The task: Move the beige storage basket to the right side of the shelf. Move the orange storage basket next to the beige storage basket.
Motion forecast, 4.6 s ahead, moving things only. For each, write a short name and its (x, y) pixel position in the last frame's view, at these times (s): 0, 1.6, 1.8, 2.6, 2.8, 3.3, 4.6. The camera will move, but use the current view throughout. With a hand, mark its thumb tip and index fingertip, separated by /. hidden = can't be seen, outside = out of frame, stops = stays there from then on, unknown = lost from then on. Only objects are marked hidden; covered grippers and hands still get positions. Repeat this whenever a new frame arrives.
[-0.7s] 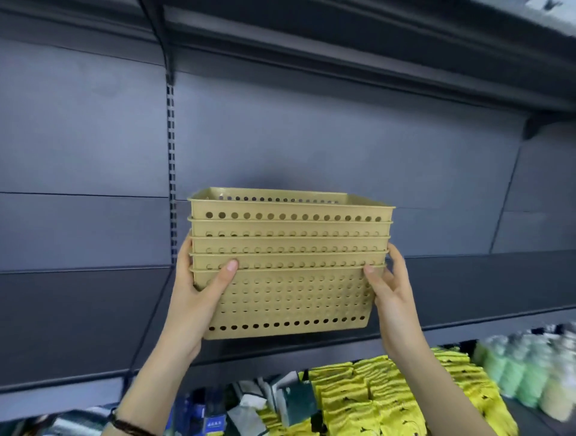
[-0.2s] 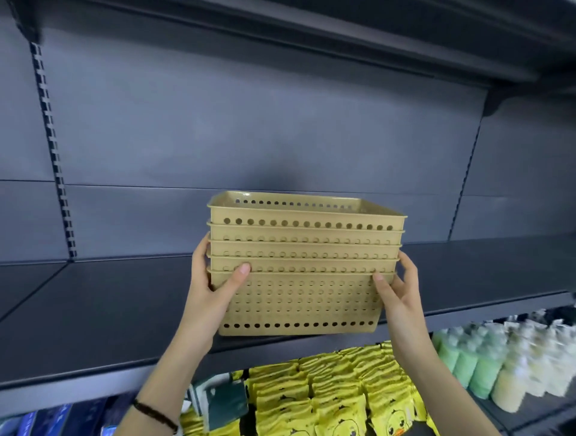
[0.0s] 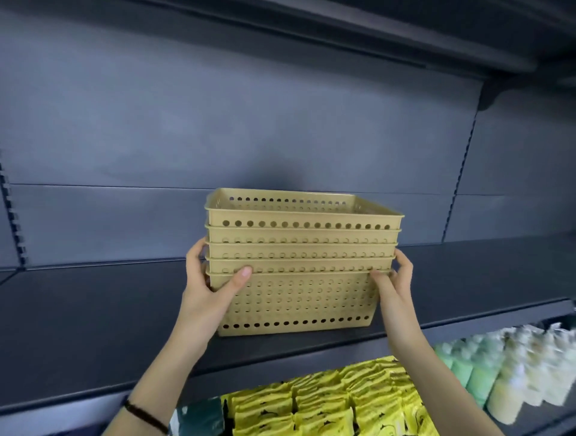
stack of beige perforated baskets: (301, 265) hidden hidden (353, 231) stops

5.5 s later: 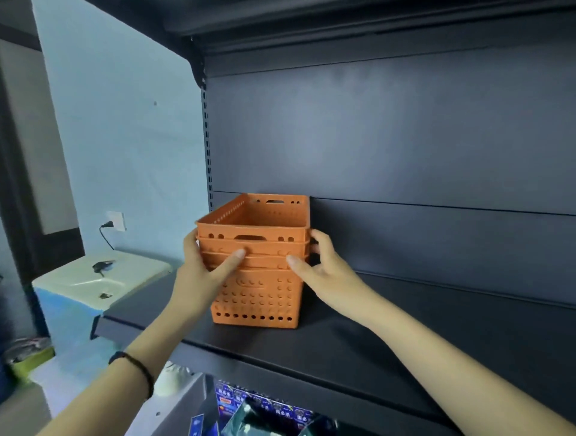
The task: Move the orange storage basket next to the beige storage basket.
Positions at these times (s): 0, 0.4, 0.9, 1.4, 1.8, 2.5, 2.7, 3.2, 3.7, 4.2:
stack of orange perforated baskets: (257, 263) (312, 262) (327, 258) (328, 259) (352, 243) (546, 300) outside outside outside outside
left hand: (245, 249)/(209, 228) (316, 267)/(311, 237) (312, 241)/(295, 205) (296, 249)/(269, 226) (304, 234)/(281, 200) (491, 272)/(454, 206) outside outside outside outside
right hand: (286, 254)/(301, 226) (378, 235)/(392, 222) (382, 247)/(399, 222) (370, 268)/(396, 236) (400, 259)/(428, 231) outside outside unknown

